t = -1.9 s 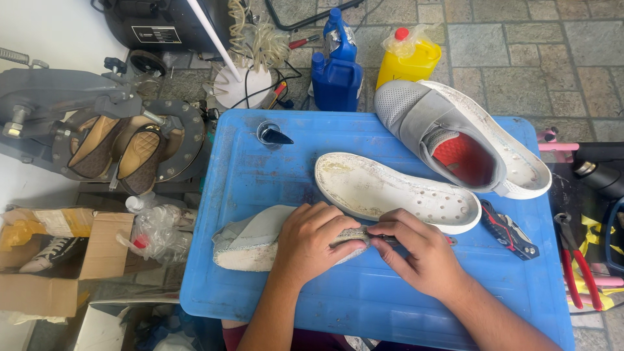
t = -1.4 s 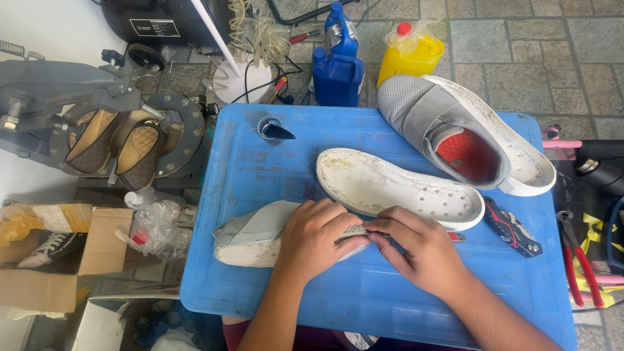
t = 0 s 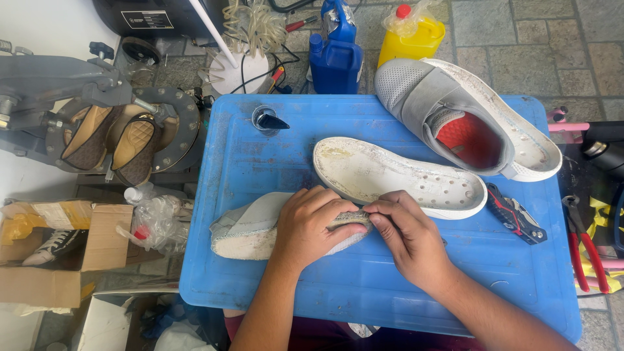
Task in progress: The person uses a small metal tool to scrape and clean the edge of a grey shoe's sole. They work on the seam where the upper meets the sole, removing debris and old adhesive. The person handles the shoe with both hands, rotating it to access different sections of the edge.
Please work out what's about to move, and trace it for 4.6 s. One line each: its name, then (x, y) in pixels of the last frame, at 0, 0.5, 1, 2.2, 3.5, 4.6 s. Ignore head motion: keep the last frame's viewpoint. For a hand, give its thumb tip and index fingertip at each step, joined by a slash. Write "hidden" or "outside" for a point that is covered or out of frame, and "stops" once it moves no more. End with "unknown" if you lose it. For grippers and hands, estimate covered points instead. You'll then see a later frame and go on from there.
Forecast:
right hand: (373, 220)/(368, 209) (367, 228)/(364, 214) (370, 222)/(365, 210) (374, 230)/(368, 218) (378, 233)/(374, 224) (369, 238)/(379, 231)

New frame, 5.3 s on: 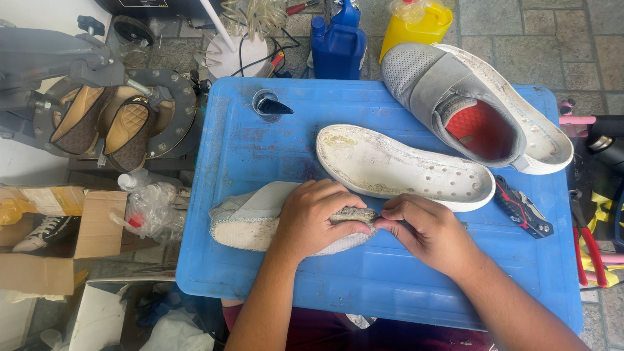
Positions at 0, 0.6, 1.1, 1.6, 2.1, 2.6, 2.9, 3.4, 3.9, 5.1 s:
small metal scraping tool: (419, 222) (419, 222) (419, 222) (421, 220) (423, 219) (424, 229) (420, 228) (415, 220) (419, 220) (405, 220)
left hand: (371, 234)/(360, 208) (371, 233)/(359, 208) (369, 231)/(359, 209) (369, 235)/(360, 209) (370, 236)/(361, 210) (371, 223)/(362, 206) (363, 210)/(359, 204) (360, 203)/(357, 204) (361, 201)/(358, 200) (359, 198)/(358, 197)
right hand: (380, 231)/(388, 218) (380, 229)/(388, 217) (377, 230)/(387, 221) (371, 232)/(387, 226) (372, 235)/(393, 230) (391, 239)/(403, 231) (391, 234)/(391, 222) (384, 225)/(377, 206) (380, 224)/(380, 212) (377, 219)/(369, 200)

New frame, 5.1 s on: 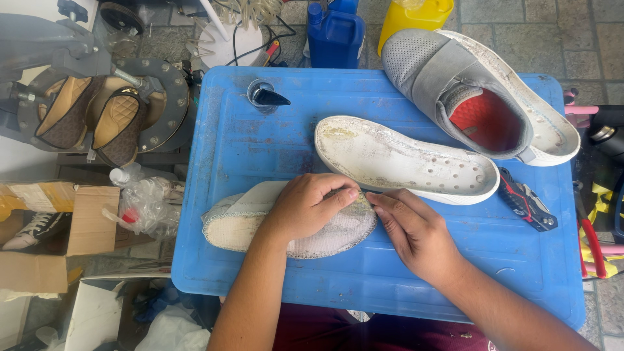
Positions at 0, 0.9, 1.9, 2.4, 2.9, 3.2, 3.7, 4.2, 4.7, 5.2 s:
small metal scraping tool: (406, 215) (410, 219) (409, 216) (406, 214) (401, 209) (406, 213) (409, 213) (404, 213) (401, 213) (424, 204)
right hand: (376, 215)/(369, 195) (378, 222)/(377, 209) (371, 215)/(365, 195) (374, 212)/(367, 193) (378, 211)/(377, 187) (374, 215)/(370, 189) (371, 214)/(367, 195) (372, 211)/(367, 191) (382, 203)/(375, 187) (403, 200)/(395, 181)

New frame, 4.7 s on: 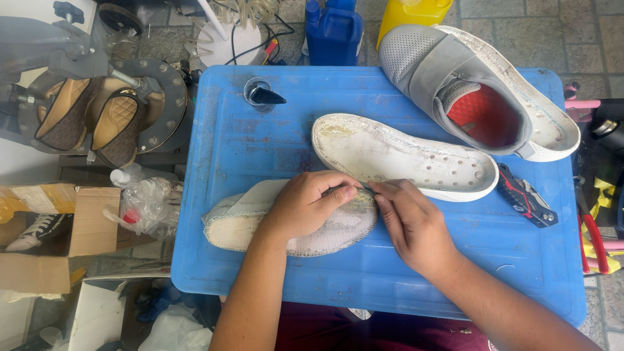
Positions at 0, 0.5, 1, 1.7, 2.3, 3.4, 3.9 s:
small metal scraping tool: (400, 211) (423, 201) (412, 214) (410, 214) (411, 212) (409, 220) (410, 217)
left hand: (353, 191)/(359, 186) (360, 194)/(364, 186) (363, 235)/(356, 193) (362, 234)/(363, 193) (363, 234)/(361, 195) (366, 220)/(366, 199) (367, 222)/(367, 199)
right hand: (381, 201)/(374, 184) (402, 198)/(393, 178) (384, 220)/(380, 204) (383, 223)/(377, 206) (383, 217)/(380, 202) (380, 226)/(379, 212) (383, 221)/(382, 208)

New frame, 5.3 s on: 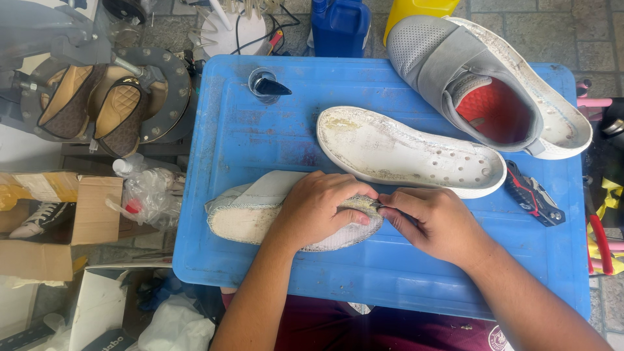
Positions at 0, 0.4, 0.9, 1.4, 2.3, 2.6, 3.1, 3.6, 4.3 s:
small metal scraping tool: (414, 215) (422, 210) (422, 211) (427, 210) stops
left hand: (369, 222)/(371, 198) (369, 224)/(372, 200) (368, 223)/(370, 201) (369, 222)/(370, 202) (363, 241)/(366, 219) stops
right hand: (383, 217)/(391, 211) (387, 219)/(385, 208) (387, 221)/(383, 211) (388, 222)/(386, 212) (383, 235)/(381, 225) (382, 231)/(380, 221) (382, 235)/(383, 226) (381, 237)/(387, 231) (381, 236)/(387, 230)

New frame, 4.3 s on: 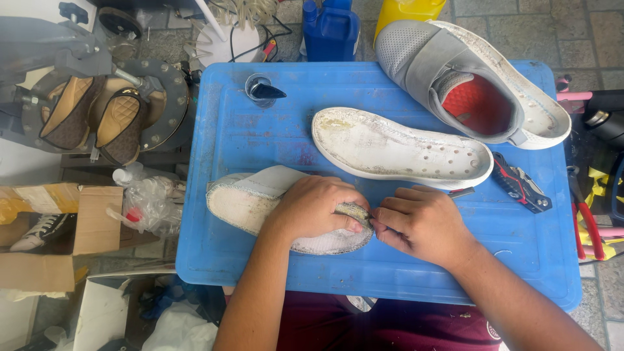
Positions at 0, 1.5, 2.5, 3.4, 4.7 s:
grey shoe upper without sole: (278, 210) (281, 206) (280, 208) (281, 213) (296, 222)
small metal scraping tool: (421, 205) (416, 207) (417, 206) (418, 213) (413, 216)
left hand: (359, 234)/(363, 212) (367, 208)/(364, 187) (365, 209)/(363, 191) (374, 205)/(368, 196) (340, 196)/(341, 191)
right hand: (377, 228)/(383, 222) (379, 206)/(378, 196) (382, 211)/(379, 202) (382, 226)/(387, 200) (386, 221)/(376, 193)

